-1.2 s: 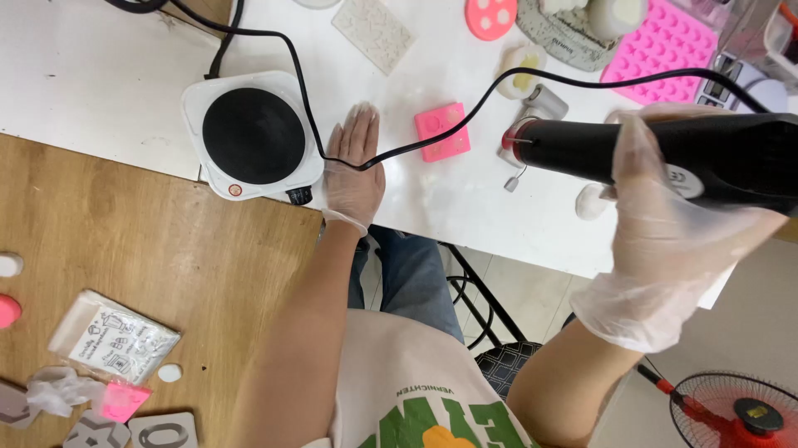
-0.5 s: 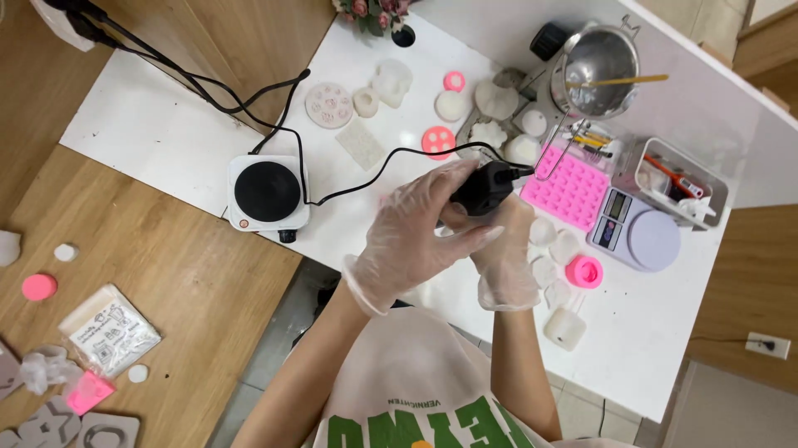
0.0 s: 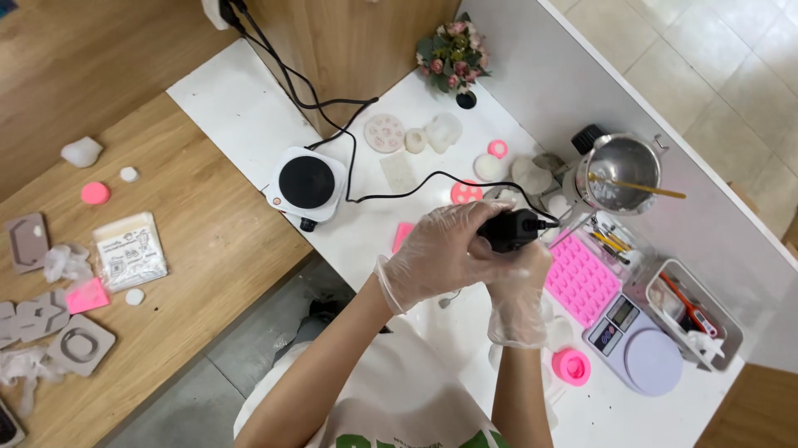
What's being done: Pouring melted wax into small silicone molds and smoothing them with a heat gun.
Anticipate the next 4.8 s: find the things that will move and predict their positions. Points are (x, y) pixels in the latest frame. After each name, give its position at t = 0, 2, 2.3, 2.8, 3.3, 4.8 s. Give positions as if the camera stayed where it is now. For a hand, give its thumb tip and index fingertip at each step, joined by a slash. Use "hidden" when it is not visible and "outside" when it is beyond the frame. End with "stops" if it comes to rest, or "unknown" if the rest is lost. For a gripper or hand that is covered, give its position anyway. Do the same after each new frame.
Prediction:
black heat gun with red nozzle: (506, 230) (243, 140) stops
long gold spoon: (638, 188) (668, 168) (684, 163) stops
right hand: (474, 236)/(494, 237) (718, 166)/(708, 174) (712, 167)/(724, 162) (699, 244)/(699, 237) (651, 237)/(647, 229) (604, 301)/(617, 296)

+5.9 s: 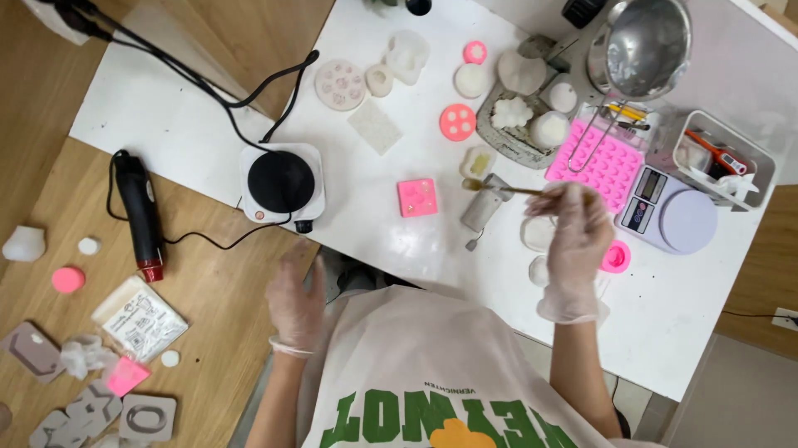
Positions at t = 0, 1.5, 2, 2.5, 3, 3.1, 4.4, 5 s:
black heat gun with red nozzle: (140, 214) outside (589, 4) outside outside outside outside outside
long gold spoon: (517, 190) (627, 202) (750, 225) (786, 139) (750, 90) (748, 87) (739, 92) (743, 92)
left hand: (320, 261)/(302, 239) outside unknown
right hand: (575, 189)/(560, 189) (707, 222)/(685, 221) outside outside outside/(782, 109) outside/(777, 109) (779, 105)/(759, 100) (783, 106)/(762, 102)

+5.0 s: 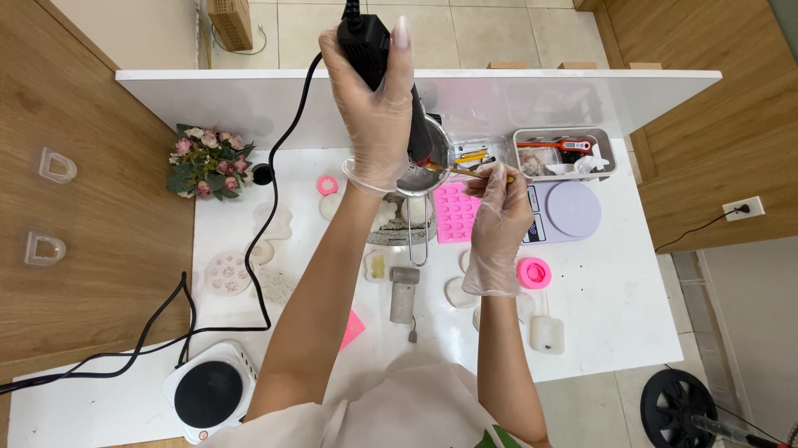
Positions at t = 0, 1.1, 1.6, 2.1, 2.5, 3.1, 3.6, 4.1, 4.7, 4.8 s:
black heat gun with red nozzle: (389, 82) (391, 85) (389, 85) (388, 87) (387, 91) (387, 92) (386, 92) (402, 93) stops
left hand: (405, 37)/(377, 39) (407, 38)/(380, 41) (405, 36)/(379, 42) (405, 37)/(378, 40) (404, 41)/(378, 43) (406, 43)/(378, 44) (406, 44)/(378, 47) (427, 53)/(397, 51) stops
right hand: (496, 171)/(485, 172) (490, 171)/(482, 170) (488, 171)/(479, 171) (488, 171)/(479, 170) (485, 172)/(478, 170) (472, 171)/(465, 169) (484, 172)/(478, 173) (482, 170)/(475, 169) stops

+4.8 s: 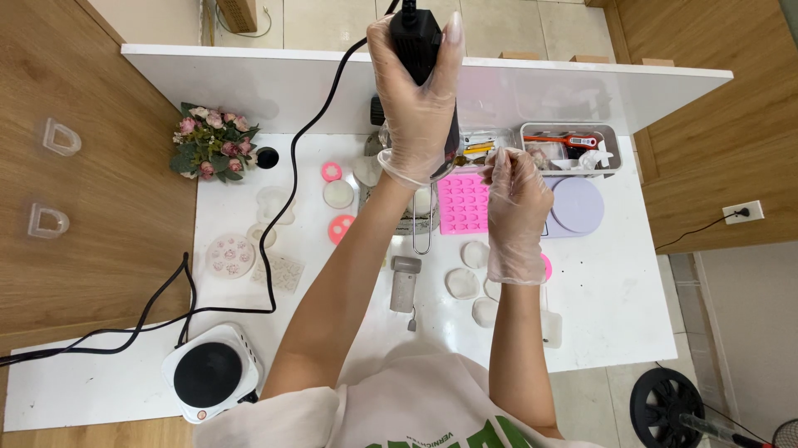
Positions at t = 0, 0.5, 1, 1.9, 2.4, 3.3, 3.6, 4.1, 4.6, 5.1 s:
black heat gun with red nozzle: (424, 72) (424, 73) (426, 75) (429, 74) (428, 74) (444, 31) (449, 29) (444, 30) (445, 33) (452, 35)
left hand: (457, 33)/(424, 32) (456, 33)/(423, 33) (458, 37)/(425, 33) (464, 39)/(430, 35) (464, 38)/(431, 38) (489, 15)/outside (495, 15)/outside (490, 19)/outside (489, 24)/outside (497, 28)/outside

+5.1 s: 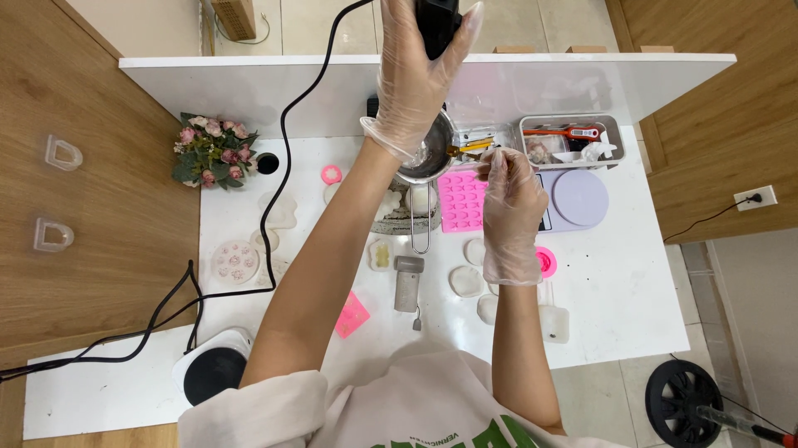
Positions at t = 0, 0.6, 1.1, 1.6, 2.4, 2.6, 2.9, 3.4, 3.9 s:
left hand: (481, 22)/outside (480, 20)/outside (469, 17)/outside (473, 21)/outside (475, 21)/outside (475, 22)/outside (474, 23)/outside (468, 15)/outside (467, 6)/outside

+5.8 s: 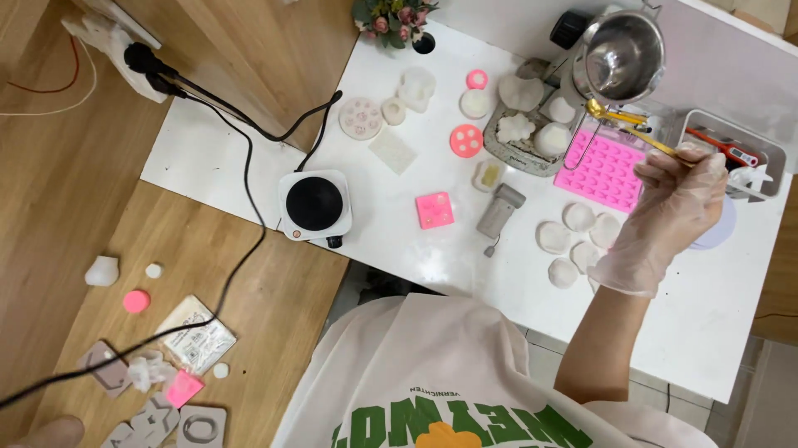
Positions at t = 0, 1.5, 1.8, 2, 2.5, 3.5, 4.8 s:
long gold spoon: (648, 139) hidden (746, 89) (717, 67) (694, 66) (644, 162) (484, 198)

